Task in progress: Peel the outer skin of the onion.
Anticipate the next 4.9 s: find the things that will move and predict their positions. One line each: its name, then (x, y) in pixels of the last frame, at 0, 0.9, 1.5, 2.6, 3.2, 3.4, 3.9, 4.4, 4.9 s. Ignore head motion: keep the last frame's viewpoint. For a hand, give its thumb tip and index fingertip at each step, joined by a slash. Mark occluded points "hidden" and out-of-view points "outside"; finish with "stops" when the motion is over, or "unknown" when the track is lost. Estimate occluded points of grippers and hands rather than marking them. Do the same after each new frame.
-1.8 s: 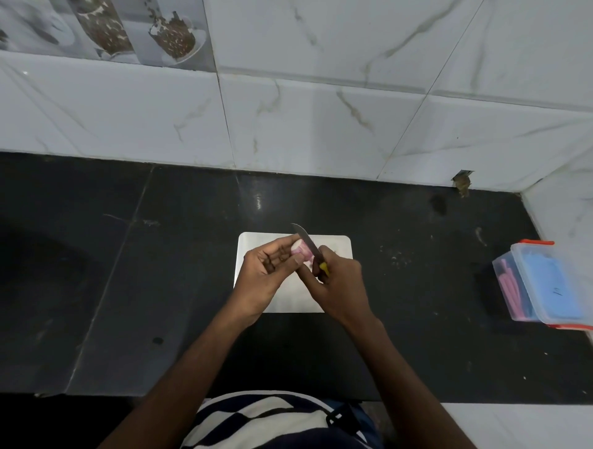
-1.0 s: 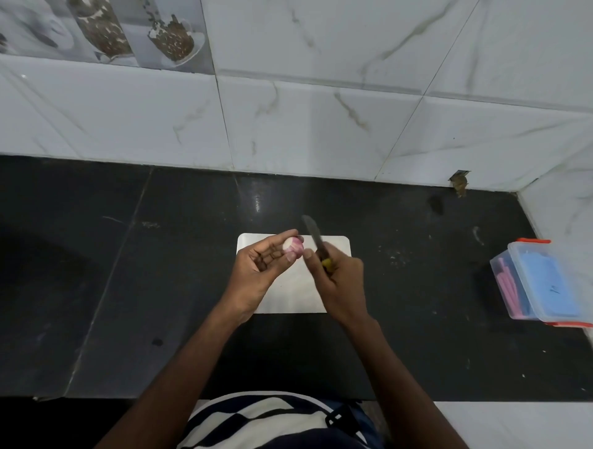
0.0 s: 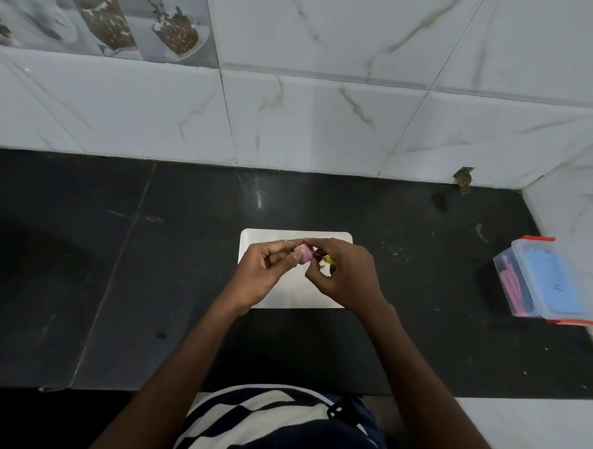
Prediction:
yellow-handled knife: (322, 256) (342, 246) (352, 237) (346, 237) (348, 239) (348, 239) (338, 246) (344, 242) (345, 250)
small onion: (303, 253) (314, 256) (323, 246) (325, 242) (326, 244) (325, 241) (316, 242) (320, 250) (313, 246)
left hand: (299, 253)/(307, 248) (309, 253)/(316, 248) (315, 247)/(323, 241) (326, 248)/(316, 243) (337, 249)/(315, 251) (335, 244)/(313, 249) (313, 243)/(310, 247) (317, 247)/(313, 247) (322, 250)/(310, 247)
right hand: (312, 259)/(308, 244) (316, 256)/(319, 248) (325, 240)/(324, 237) (331, 243)/(323, 233) (334, 241)/(324, 232) (335, 237)/(323, 230) (321, 237)/(313, 235) (320, 247)/(318, 248) (321, 242)/(318, 246)

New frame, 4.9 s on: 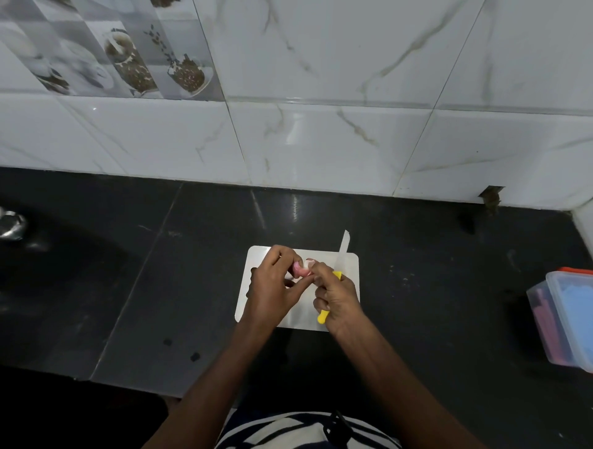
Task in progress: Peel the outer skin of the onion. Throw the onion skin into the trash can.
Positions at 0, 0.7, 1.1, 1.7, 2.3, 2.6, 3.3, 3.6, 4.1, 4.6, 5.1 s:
yellow-handled knife: (336, 274) (338, 269) (335, 267) (340, 268) (354, 272) (380, 271) (332, 266) (316, 263) (329, 275) (392, 288) (392, 291)
small onion: (302, 268) (306, 270) (306, 269) (310, 273) (324, 265) (352, 261) (307, 276) (275, 259) (271, 263) (276, 260) (276, 260)
bunch of pink onion skins: hidden hidden hidden hidden (310, 279) (329, 283) (319, 285) (319, 285) (319, 285) (319, 285) (323, 280)
left hand: (311, 272)/(297, 269) (320, 281)/(307, 271) (315, 274)/(303, 271) (316, 279)/(304, 271) (317, 274)/(309, 275) (331, 289)/(319, 285) (307, 283)/(309, 268) (280, 266)/(277, 253) (272, 270)/(268, 257) (326, 318)/(317, 266) (326, 293)/(325, 270)
right hand: (309, 265)/(311, 268) (314, 266)/(311, 271) (312, 262)/(312, 272) (315, 264)/(318, 276) (326, 260)/(329, 272) (355, 259)/(352, 266) (303, 277)/(314, 271) (310, 268)/(309, 266) (330, 280)/(332, 275) (386, 296)/(397, 288) (332, 300)/(336, 276)

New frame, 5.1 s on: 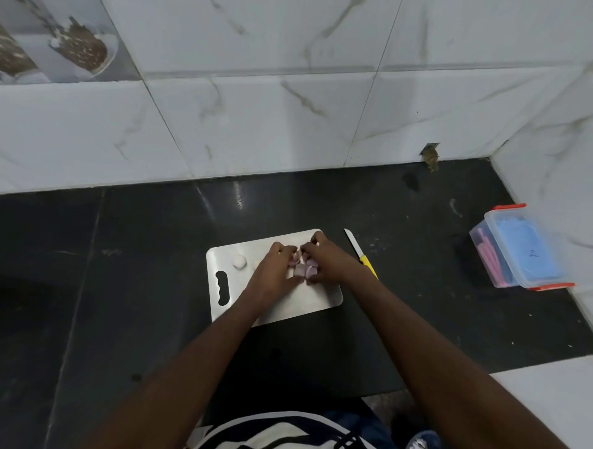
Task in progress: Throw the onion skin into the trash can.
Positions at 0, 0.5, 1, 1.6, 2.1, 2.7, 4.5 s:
bunch of pink onion skins: (304, 267) (302, 266) (319, 279) (348, 296) (428, 337) outside outside
left hand: (302, 277)/(296, 254) (294, 269)/(298, 268) (308, 281)/(306, 282) (326, 272)/(340, 292) (396, 310)/(407, 327) outside outside
right hand: (310, 282)/(308, 257) (314, 269)/(313, 266) (317, 276)/(322, 281) (335, 290)/(337, 290) (406, 329)/(405, 325) outside unknown

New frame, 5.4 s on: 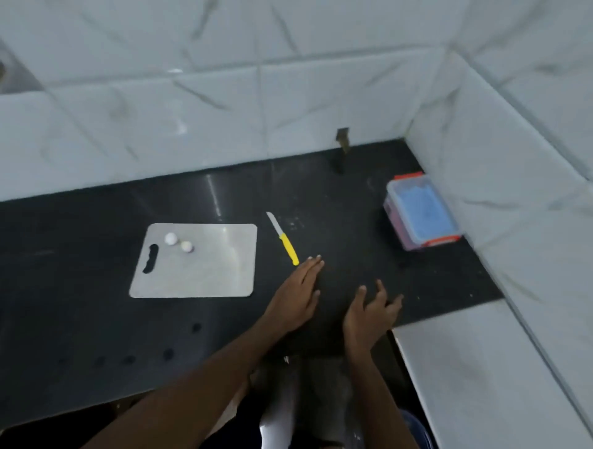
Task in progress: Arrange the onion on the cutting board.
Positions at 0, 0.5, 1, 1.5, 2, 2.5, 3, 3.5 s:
small onion: (171, 239) (171, 239) (171, 239) (170, 246) (177, 260) (177, 260) (182, 258) (178, 255)
small peeled cream-colored onion: (187, 246) (187, 246) (187, 246) (197, 248) (215, 249) stops
left hand: (317, 289)/(319, 259) (174, 268)/(144, 244) (170, 283)/(146, 264) (174, 252)/(172, 238) (190, 272)/(161, 246) (180, 272)/(158, 243) (182, 261)/(185, 253) (181, 256)/(167, 236)
right hand: (361, 289)/(375, 286) (211, 262)/(223, 240) (205, 257)/(213, 235) (196, 252)/(193, 244) (214, 257)/(226, 230) (217, 265)/(229, 240) (223, 289)/(227, 271) (225, 274)/(228, 259)

